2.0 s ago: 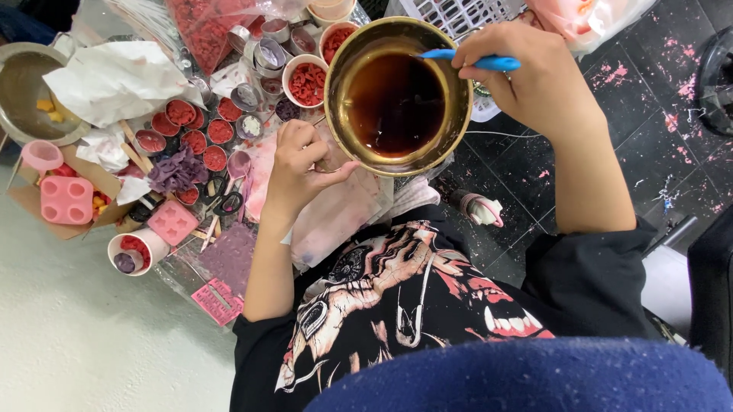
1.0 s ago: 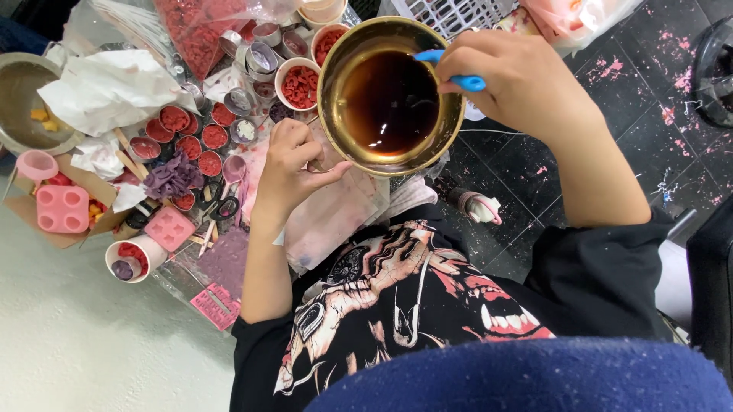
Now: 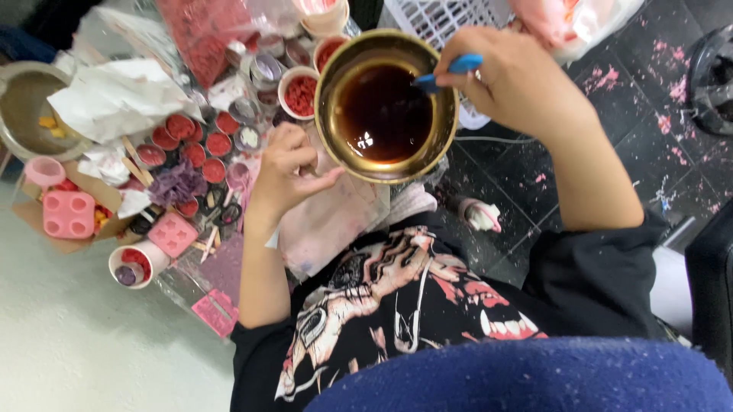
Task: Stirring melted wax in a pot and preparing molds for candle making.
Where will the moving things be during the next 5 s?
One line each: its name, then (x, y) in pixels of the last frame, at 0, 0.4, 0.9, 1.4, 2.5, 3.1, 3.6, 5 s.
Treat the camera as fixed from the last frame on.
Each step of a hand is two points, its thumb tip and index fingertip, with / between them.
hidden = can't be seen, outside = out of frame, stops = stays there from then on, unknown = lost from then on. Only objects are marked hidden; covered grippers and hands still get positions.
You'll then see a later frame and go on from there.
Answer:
brass pot with handles: (386, 106) (386, 111) (385, 117) (385, 113) (388, 120) (388, 121) (391, 126) (391, 135)
blue silicone spatula: (447, 73) (433, 75) (428, 76) (449, 104) (482, 121) (468, 107) (468, 110) (399, 92)
left hand: (338, 175)/(301, 174) (337, 176)/(302, 174) (337, 182)/(304, 183) (340, 181)/(306, 183) (369, 206)/(345, 211) (354, 202)/(341, 211) (349, 204)/(334, 215) (347, 210)/(329, 215)
right hand: (446, 77)/(456, 70) (439, 92)/(438, 79) (424, 87)/(432, 75) (439, 97)/(458, 91) (501, 110)/(517, 105) (469, 108)/(491, 105) (469, 108)/(490, 105) (405, 89)/(407, 79)

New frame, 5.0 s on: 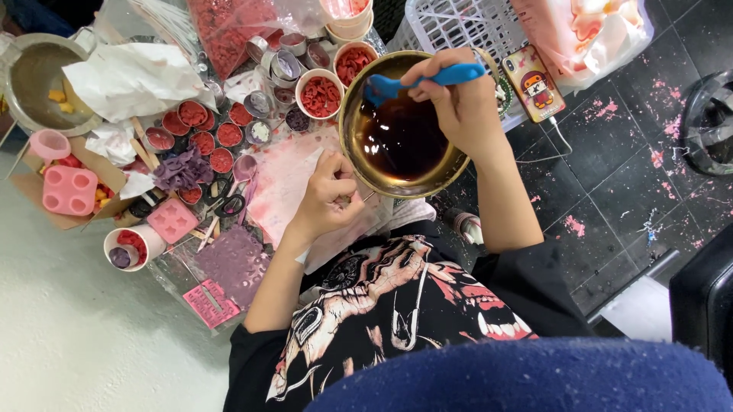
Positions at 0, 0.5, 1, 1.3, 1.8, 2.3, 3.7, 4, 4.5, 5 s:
blue silicone spatula: (421, 81) (455, 68) (412, 83) (439, 124) (480, 156) (454, 144) (441, 136) (441, 136) (441, 136) (461, 138)
left hand: (356, 197)/(338, 200) (355, 196)/(337, 198) (358, 198)/(343, 199) (358, 198)/(340, 200) (358, 197)/(345, 198) (355, 195)/(337, 201) (374, 197)/(363, 200) (376, 197)/(365, 200) (376, 199)/(365, 201) (384, 215)/(359, 209)
right hand: (427, 78)/(431, 68) (463, 55)/(476, 44) (421, 76)/(422, 65) (459, 110)/(451, 110) (509, 148)/(495, 164) (466, 150)/(465, 154) (447, 173)/(451, 153) (439, 170)/(463, 152) (454, 178)/(479, 146) (498, 158)/(502, 146)

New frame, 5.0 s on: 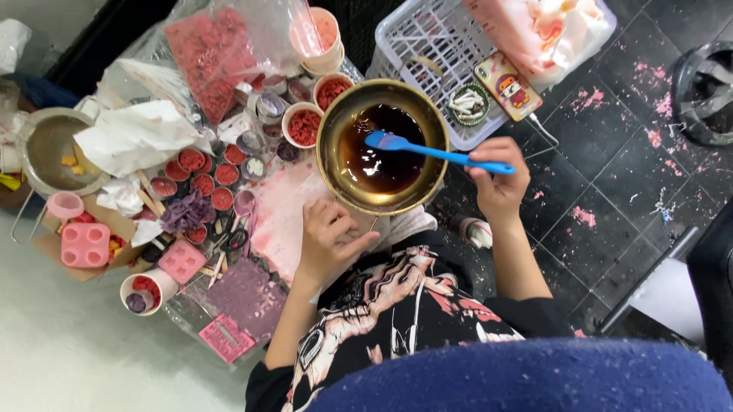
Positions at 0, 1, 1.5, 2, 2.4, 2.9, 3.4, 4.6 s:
brass pot with handles: (381, 147) (385, 148) (388, 146) (388, 146) (386, 146) (388, 151) (395, 155) (398, 147)
blue silicone spatula: (438, 153) (456, 137) (455, 145) (459, 120) (456, 106) (456, 105) (433, 105) (378, 164)
left hand: (376, 235)/(352, 233) (381, 232)/(355, 242) (383, 230)/(354, 239) (379, 231)/(352, 240) (367, 230)/(346, 241) (359, 231)/(343, 240) stops
right hand: (472, 167)/(476, 156) (459, 142)/(472, 141) (455, 155)/(472, 152) (460, 121)/(475, 116) (466, 108)/(476, 101) (465, 101)/(477, 93) (444, 103)/(450, 90) (379, 170)/(378, 169)

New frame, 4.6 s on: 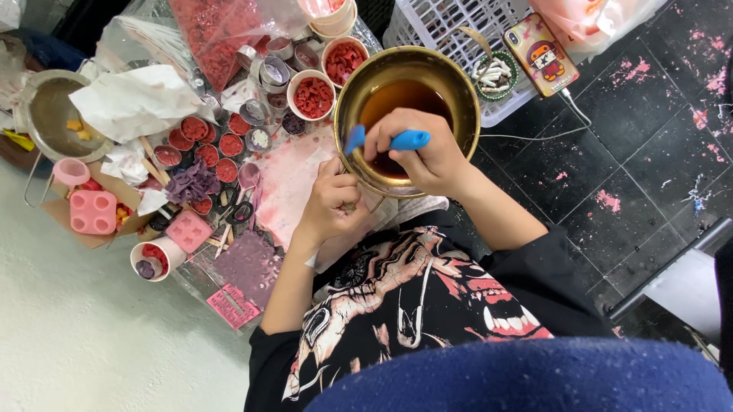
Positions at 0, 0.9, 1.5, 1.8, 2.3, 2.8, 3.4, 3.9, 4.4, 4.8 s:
blue silicone spatula: (385, 140) (452, 130) (451, 131) (448, 133) (447, 151) (457, 145) (462, 133) (466, 155) (459, 162) (487, 114)
left hand: (361, 206)/(347, 207) (337, 138)/(330, 132) (340, 136)/(322, 123) (351, 137)/(352, 131) (370, 147)/(367, 139) (364, 205)/(342, 210) (367, 201)/(348, 210) stops
right hand: (385, 146)/(384, 145) (491, 130)/(475, 125) (489, 133)/(473, 128) (485, 135)/(470, 131) (468, 140)/(467, 160) (478, 140)/(469, 156) (479, 146)/(486, 133) (490, 158)/(487, 175) (487, 155)/(480, 176) (588, 96)/(525, 116)

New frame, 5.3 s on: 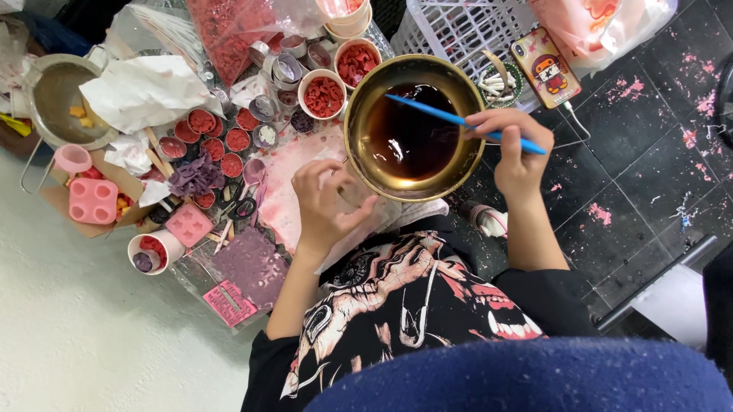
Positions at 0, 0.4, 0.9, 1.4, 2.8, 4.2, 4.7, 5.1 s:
blue silicone spatula: (463, 122) (458, 110) (431, 90) (384, 100) (377, 115) (365, 113) (373, 108) (381, 136)
left hand: (374, 196)/(348, 179) (351, 180)/(327, 140) (336, 172)/(330, 128) (334, 171)/(329, 128) (334, 169)/(323, 127) (337, 168)/(325, 128) stops
right hand: (512, 126)/(482, 127) (469, 108)/(471, 101) (447, 88)/(445, 75) (385, 104)/(377, 95) (378, 119)/(372, 117) (365, 117)/(358, 107) (373, 105)/(364, 96) (387, 129)/(379, 128)

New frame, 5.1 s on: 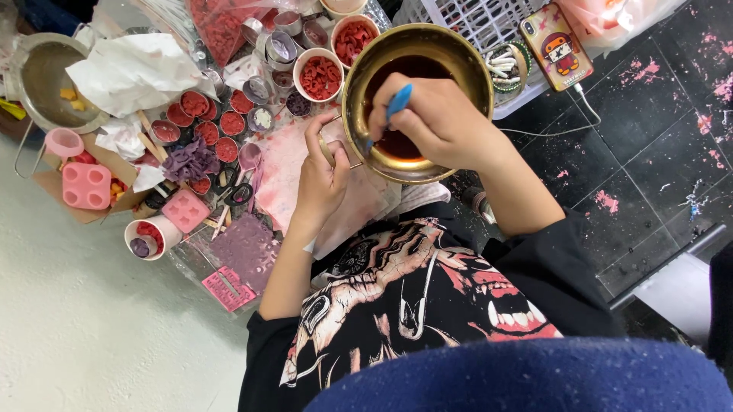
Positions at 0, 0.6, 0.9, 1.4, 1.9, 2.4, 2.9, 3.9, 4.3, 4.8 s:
brass pot with handles: (417, 103) (420, 104) (420, 100) (421, 99) (423, 106) (423, 111) (381, 118) (288, 187) (328, 185) (342, 186)
blue silicone spatula: (386, 119) (474, 140) (482, 134) (485, 108) (501, 136) (482, 133) (482, 122) (338, 205) stops
left hand: (341, 151)/(325, 114) (358, 156)/(345, 131) (363, 164)/(345, 150) (354, 164)/(343, 150) (344, 150)/(337, 116) (341, 139)/(346, 120) (303, 169)/(303, 150) (253, 265)/(249, 247) (279, 247)/(279, 230) (294, 235)/(289, 221)
right hand: (391, 112)/(384, 111) (505, 137)/(501, 159) (509, 122)/(496, 139) (497, 110)/(489, 118) (547, 110)/(537, 143) (502, 118)/(500, 138) (494, 102)/(492, 116) (385, 150)/(385, 144) (383, 153)/(383, 143) (341, 127)/(344, 120)

